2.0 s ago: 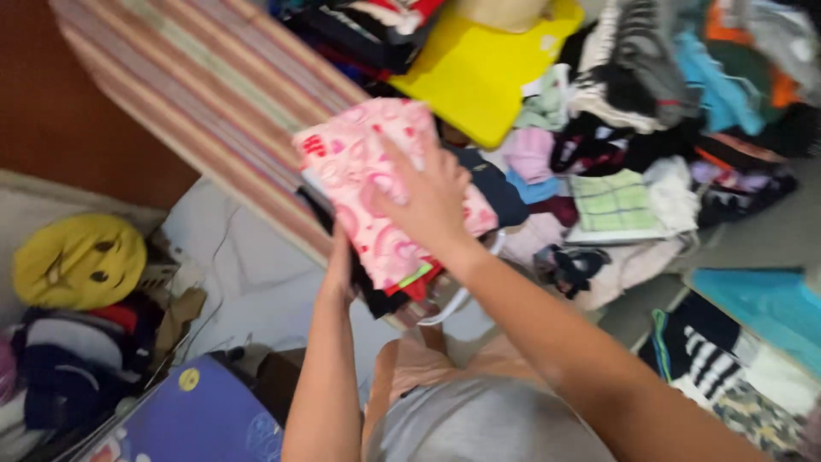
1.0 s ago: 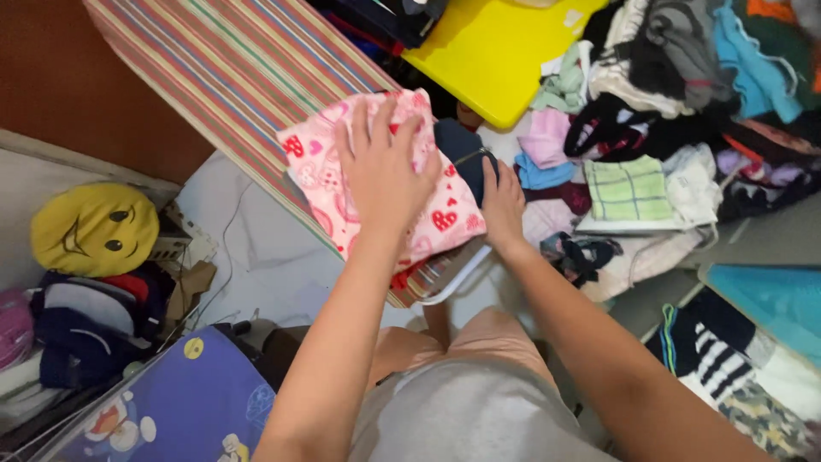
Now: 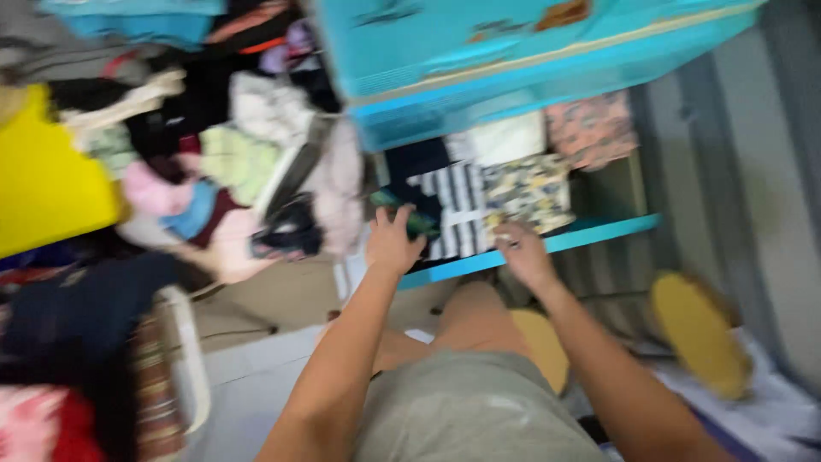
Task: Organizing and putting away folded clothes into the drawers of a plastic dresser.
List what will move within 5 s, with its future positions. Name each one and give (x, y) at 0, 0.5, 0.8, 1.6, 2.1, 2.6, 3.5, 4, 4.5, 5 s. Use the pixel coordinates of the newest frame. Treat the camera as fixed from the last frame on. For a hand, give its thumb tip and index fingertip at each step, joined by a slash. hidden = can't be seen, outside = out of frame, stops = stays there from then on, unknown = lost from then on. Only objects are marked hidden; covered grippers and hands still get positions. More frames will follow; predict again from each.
blue plastic dresser drawer: (513, 205) (513, 205) (513, 205) (513, 205) (513, 205) (513, 205) (513, 205) (509, 198) (517, 189) (515, 155)
black garment with green trim: (408, 212) (415, 227) (417, 207) (412, 207) (435, 206) (447, 200) stops
black and white striped garment: (455, 212) (453, 223) (448, 210) (448, 208) (471, 211) (470, 146) stops
left hand: (423, 241)/(411, 207) (390, 242)/(383, 227) (438, 232)/(409, 201) (447, 211)/(395, 202) (454, 248)/(444, 177) (533, 191)/(521, 136) (493, 184)/(471, 150) (491, 228)/(475, 192) (498, 246)/(519, 208) (486, 198)/(498, 174)
right hand: (499, 241)/(498, 231) (470, 226)/(473, 214) (460, 218)/(466, 209) (464, 220)/(478, 211) (501, 242)/(536, 196) (575, 134)/(597, 113) (587, 195)/(598, 188) (549, 231)/(562, 231) (547, 220)/(560, 230) (534, 167)/(559, 173)

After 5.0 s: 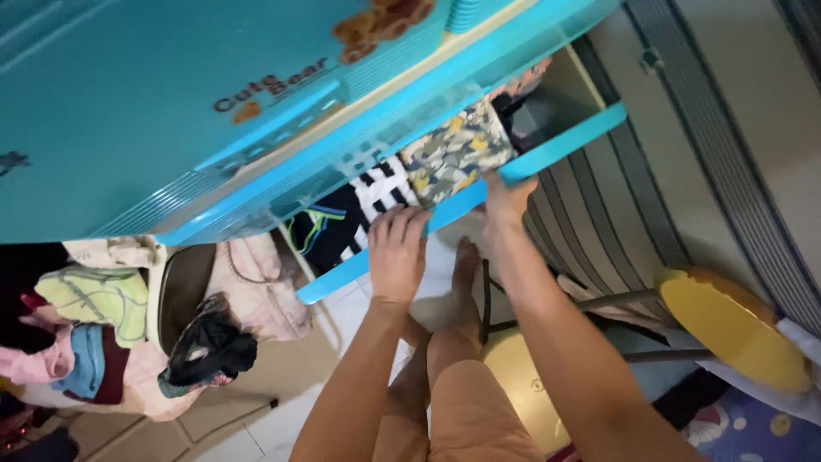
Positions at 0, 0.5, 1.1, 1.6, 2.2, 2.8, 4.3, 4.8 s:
blue plastic dresser drawer: (449, 173) (445, 166) (445, 166) (445, 166) (442, 157) (413, 144) hidden hidden
blue plastic dresser drawer: (398, 122) (398, 122) (398, 122) (398, 122) (398, 122) (398, 122) (465, 284) outside
black garment with green trim: (321, 231) (322, 210) (327, 222) (315, 217) (315, 217) hidden hidden hidden
left hand: (421, 245)/(426, 215) (392, 225)/(332, 206) (394, 224)/(312, 209) (382, 236)/(323, 216) (326, 247)/(355, 236) (308, 197)/(319, 181) (246, 400)/(259, 391) outside
right hand: (484, 171)/(520, 168) (466, 150)/(496, 113) (408, 161)/(458, 122) (427, 178)/(452, 129) (503, 179)/(497, 159) (452, 105)/(463, 87) (407, 341)/(402, 353) outside

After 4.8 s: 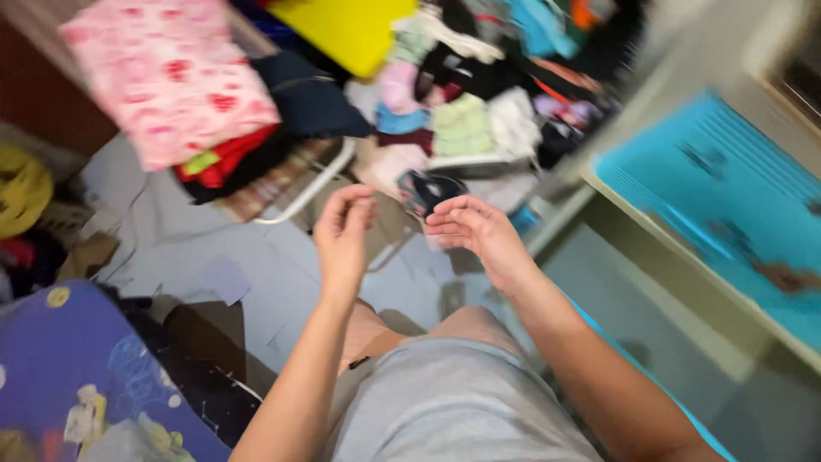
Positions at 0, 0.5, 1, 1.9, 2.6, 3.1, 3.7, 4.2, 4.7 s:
pink heart-print garment: (169, 74) (281, 133) (289, 157) (273, 155) (497, 198) (613, 261) (592, 244) (595, 246) (595, 224)
blue plastic dresser drawer: (680, 327) (680, 327) (680, 327) (680, 327) (680, 327) (695, 306) (685, 331) (686, 316) (678, 311)
left hand: (364, 201)/(370, 194) (214, 165)/(167, 153) (206, 181)/(205, 175) (199, 134)/(200, 127) (449, 157)/(457, 154) (537, 232)/(522, 235) (505, 250)/(491, 267) (552, 238)/(556, 195) (535, 235)/(557, 195)
right hand: (456, 212)/(440, 211) (274, 117)/(289, 102) (277, 149)/(290, 116) (242, 188)/(214, 150) (524, 183)/(504, 167) (653, 258)/(635, 251) (611, 228)/(605, 222) (607, 239)/(607, 233) (612, 211)/(609, 202)

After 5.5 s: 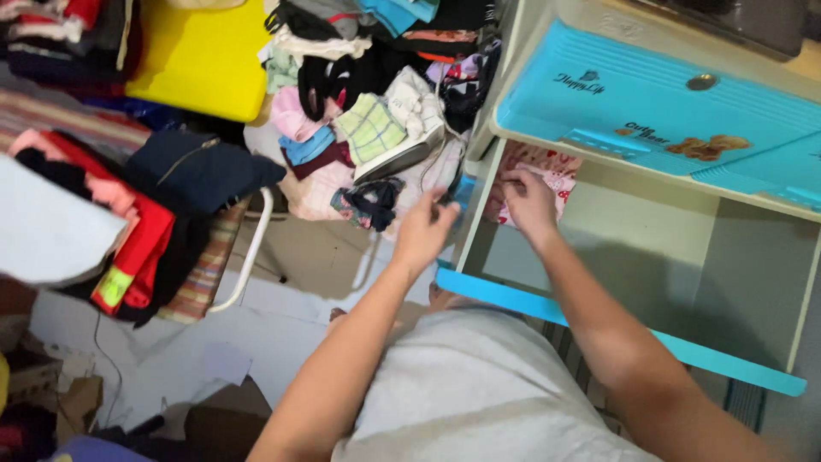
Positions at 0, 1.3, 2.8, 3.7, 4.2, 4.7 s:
pink heart-print garment: (541, 195) (546, 232) stops
white folded garment: (54, 225) (49, 288) (538, 239) (522, 283) hidden hidden
small black folded garment: (58, 173) (58, 173) (58, 173) (58, 173) (58, 173) (65, 289)
left hand: (456, 208)/(442, 190) (75, 327)/(78, 316) (445, 276)/(442, 245) (370, 332)/(372, 316) (198, 339)/(189, 324) (118, 344)/(111, 333)
right hand: (501, 186)/(504, 175) (88, 300)/(66, 294) (556, 247)/(541, 227) (507, 255)/(509, 231) (306, 246)/(305, 242) (87, 272)/(56, 235)

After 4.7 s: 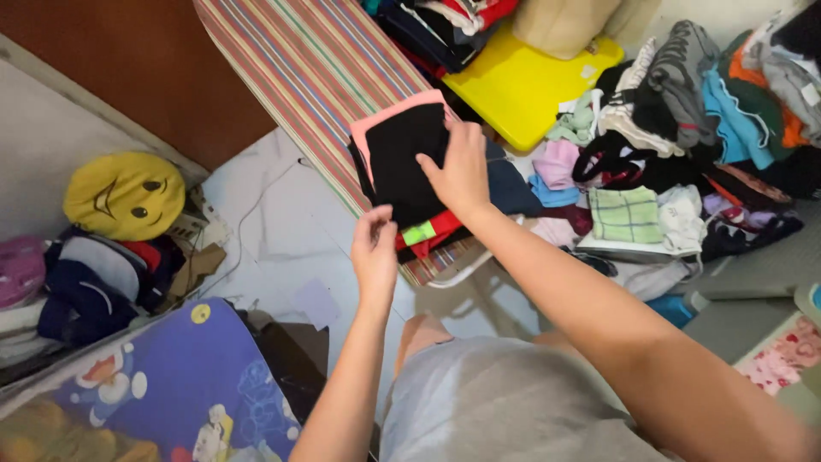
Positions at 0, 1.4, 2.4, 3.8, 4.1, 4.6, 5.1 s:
small black folded garment: (410, 160) (719, 368) (693, 399) (715, 422) stops
salmon pink folded shirt: (391, 118) (391, 118) (391, 118) (417, 173) (418, 174) (640, 267) (740, 413)
left hand: (390, 225)/(389, 212) (731, 327)/(697, 310) (668, 380)/(682, 344) (384, 200)/(368, 190) (395, 191)/(378, 200) (593, 312)/(606, 240) (709, 378)/(712, 349)
right hand: (420, 156)/(441, 117) (766, 367)/(715, 337) (722, 418)/(745, 406) (475, 256)/(469, 233) (485, 266)/(479, 247) (711, 282)/(678, 244) (786, 440)/(774, 435)

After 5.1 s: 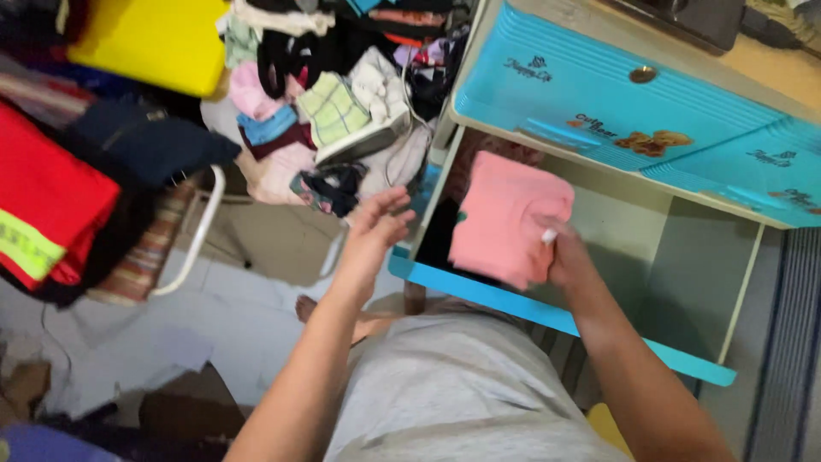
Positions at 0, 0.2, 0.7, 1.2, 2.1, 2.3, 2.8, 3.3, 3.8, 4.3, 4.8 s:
salmon pink folded shirt: (511, 218) (521, 186) (503, 187) (514, 183) (514, 183) (514, 183) (514, 183) (514, 183) hidden hidden hidden
red garment with neon stripe: (45, 199) (45, 199) (45, 199) (45, 199) (24, 227) (48, 228) (23, 225) (136, 211) (470, 222) (528, 204) (481, 173)
left hand: (400, 220)/(401, 192) (386, 226)/(385, 200) (338, 254)/(335, 229) (193, 266)/(183, 254) (51, 246)/(4, 245) (73, 248)/(38, 251) (76, 252)/(47, 252) (152, 223)/(172, 205) (457, 207)/(464, 201) (493, 209)/(473, 176) (390, 201)/(390, 183)
right hand: (542, 217)/(538, 218) (551, 181)/(551, 180) (514, 165)/(522, 155) (322, 200)/(310, 186) (127, 212)/(136, 185) (119, 209)/(136, 177) (44, 221)/(45, 198) (195, 204)/(200, 170) (521, 211)/(500, 201) (547, 206)/(524, 200) (509, 151)/(497, 141)

